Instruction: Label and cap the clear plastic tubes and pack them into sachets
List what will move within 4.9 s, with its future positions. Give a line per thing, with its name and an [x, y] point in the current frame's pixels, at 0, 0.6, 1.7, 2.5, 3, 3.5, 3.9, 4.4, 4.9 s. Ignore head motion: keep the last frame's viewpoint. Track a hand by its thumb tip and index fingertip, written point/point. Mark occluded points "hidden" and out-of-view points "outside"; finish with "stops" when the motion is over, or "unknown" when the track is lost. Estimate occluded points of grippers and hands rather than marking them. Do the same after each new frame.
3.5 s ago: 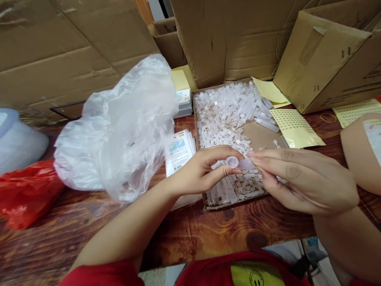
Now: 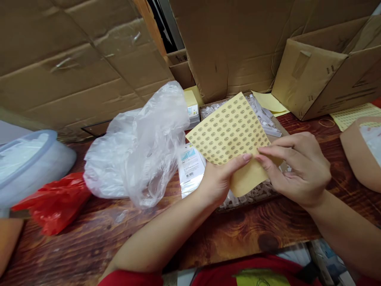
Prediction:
yellow sticker sheet: [233, 141] [230, 140] [224, 144] [228, 143] [285, 130] [282, 133] stops
clear plastic tube: hidden hidden hidden hidden [217, 140] [251, 161] [253, 160] [250, 160] [251, 163]
left hand: [253, 155]/[243, 133] [249, 152]/[237, 131] [249, 157]/[244, 149] [250, 155]/[236, 135] [226, 144]/[217, 143] [253, 168]/[258, 161] [253, 168]/[261, 159] [253, 170]/[261, 160] [252, 169]/[262, 165]
right hand: [258, 155]/[259, 152] [257, 153]/[255, 150] [260, 158]/[254, 160] [259, 149]/[261, 150] [301, 119]/[302, 124] [263, 162]/[253, 163] [264, 168]/[258, 169] [263, 171]/[252, 169] [262, 169]/[255, 175]

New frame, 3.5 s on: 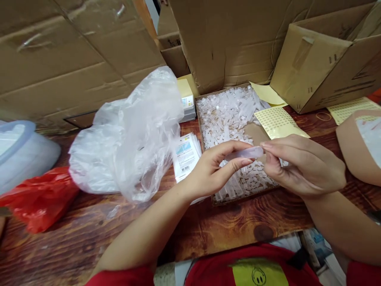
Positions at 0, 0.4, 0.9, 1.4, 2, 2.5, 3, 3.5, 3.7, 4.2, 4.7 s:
yellow sticker sheet: [280, 125] [280, 125] [280, 125] [280, 125] [280, 125] [277, 126] [279, 127] [258, 111] [253, 113] [240, 121] [226, 119]
clear plastic tube: [249, 153] [251, 153] [248, 153] [249, 155] [237, 147] hidden hidden hidden hidden hidden hidden
left hand: [251, 161]/[256, 154] [251, 161]/[259, 152] [251, 163]/[259, 153] [250, 162]/[260, 158] [224, 130]/[223, 122] [226, 135]/[222, 129] [234, 145]/[233, 142] [240, 141]/[216, 126] [249, 148]/[232, 128] [254, 153]/[251, 133] [252, 148]/[246, 130]
right hand: [262, 155]/[252, 155] [263, 161]/[257, 162] [261, 164]/[251, 162] [261, 162]/[254, 168] [248, 155]/[243, 152] [274, 123]/[285, 115] [281, 125]/[293, 114] [277, 123]/[278, 119] [277, 127]/[275, 125] [275, 135]/[285, 122] [258, 148]/[250, 145]

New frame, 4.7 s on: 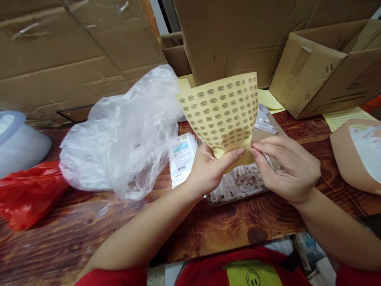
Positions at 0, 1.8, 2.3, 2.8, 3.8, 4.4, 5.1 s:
yellow sticker sheet: [225, 121] hidden [282, 127] [282, 127] [282, 127] [280, 129] [239, 113]
clear plastic tube: hidden hidden [256, 151] [248, 154] hidden hidden hidden
left hand: [249, 151]/[244, 133] [276, 162]/[264, 161] [258, 158]/[258, 150] [246, 161]/[255, 154] [217, 151]/[230, 148] [207, 146]/[222, 142] [249, 137]/[242, 119]

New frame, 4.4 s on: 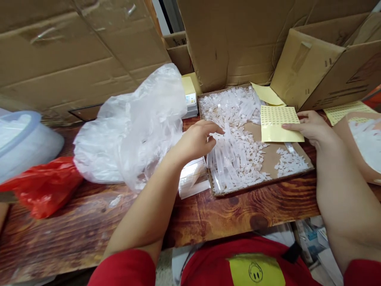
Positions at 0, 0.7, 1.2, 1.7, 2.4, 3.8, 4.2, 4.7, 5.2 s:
yellow sticker sheet: [280, 124] [241, 106] [270, 165] [260, 167] [262, 155] [295, 147] [306, 139] stops
left hand: [210, 140]/[224, 136] [250, 126]/[243, 112] [262, 164]/[254, 159] [275, 148]/[258, 152] [267, 147]/[262, 148] [250, 114]/[245, 118] [252, 112]/[250, 100] [243, 109]/[244, 102] [249, 129]/[250, 134]
right hand: [278, 124]/[292, 115] [267, 133]/[279, 111] [270, 157]/[275, 142] [273, 158]/[273, 147] [268, 155]/[262, 147] [300, 119]/[301, 119] [306, 112]/[303, 112] [296, 110]/[292, 112] [254, 141]/[253, 144]

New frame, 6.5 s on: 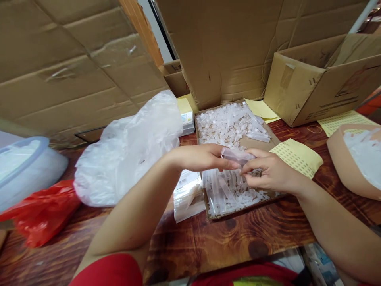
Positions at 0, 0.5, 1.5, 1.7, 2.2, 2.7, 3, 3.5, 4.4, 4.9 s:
clear plastic tube: [233, 153] [209, 143] [248, 158] [250, 162] [248, 163] [246, 162] [245, 162] [244, 162] [241, 164] hidden
pair of clear plastic tubes: [240, 158] [250, 141] [229, 164] [230, 167] [229, 167] [228, 167] [227, 166] [227, 165] [217, 155] [199, 139]
left hand: [232, 172]/[236, 172] [225, 157]/[214, 151] [242, 169]/[246, 163] [241, 170]/[250, 165] [241, 170]/[248, 167] [239, 169]/[247, 166] [239, 170]/[245, 166] [240, 170]/[244, 166] [230, 161]/[236, 154] [216, 141]/[218, 139]
right hand: [246, 176]/[242, 180] [246, 168]/[244, 170] [263, 166]/[258, 154] [266, 166]/[253, 156] [259, 172]/[249, 165] [258, 173]/[245, 164] [259, 169]/[242, 163] [254, 165]/[242, 161] [246, 170]/[241, 166] [244, 162]/[241, 151]

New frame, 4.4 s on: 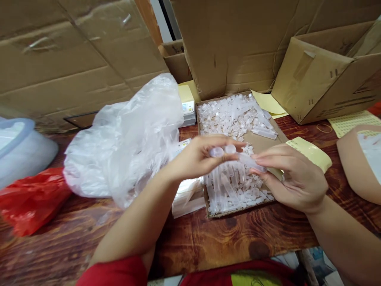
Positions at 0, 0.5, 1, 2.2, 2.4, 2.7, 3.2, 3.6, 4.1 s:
yellow sticker sheet: [310, 154] [310, 154] [297, 165] [276, 169] [272, 166] [272, 166] [266, 165] stops
pair of clear plastic tubes: [223, 151] [204, 131] [212, 143] [235, 161] [235, 161] [241, 168] [243, 172] stops
left hand: [238, 159]/[245, 151] [224, 134]/[225, 133] [242, 142]/[217, 151] [273, 171]/[258, 168] [267, 167]/[259, 165] [259, 168]/[263, 167] stops
right hand: [256, 169]/[253, 166] [250, 159]/[247, 147] [286, 149]/[296, 131] [271, 161]/[270, 160] [269, 167]/[263, 168] [269, 169]/[263, 169] [264, 170]/[262, 174] [264, 164]/[259, 170] [265, 164]/[260, 171]

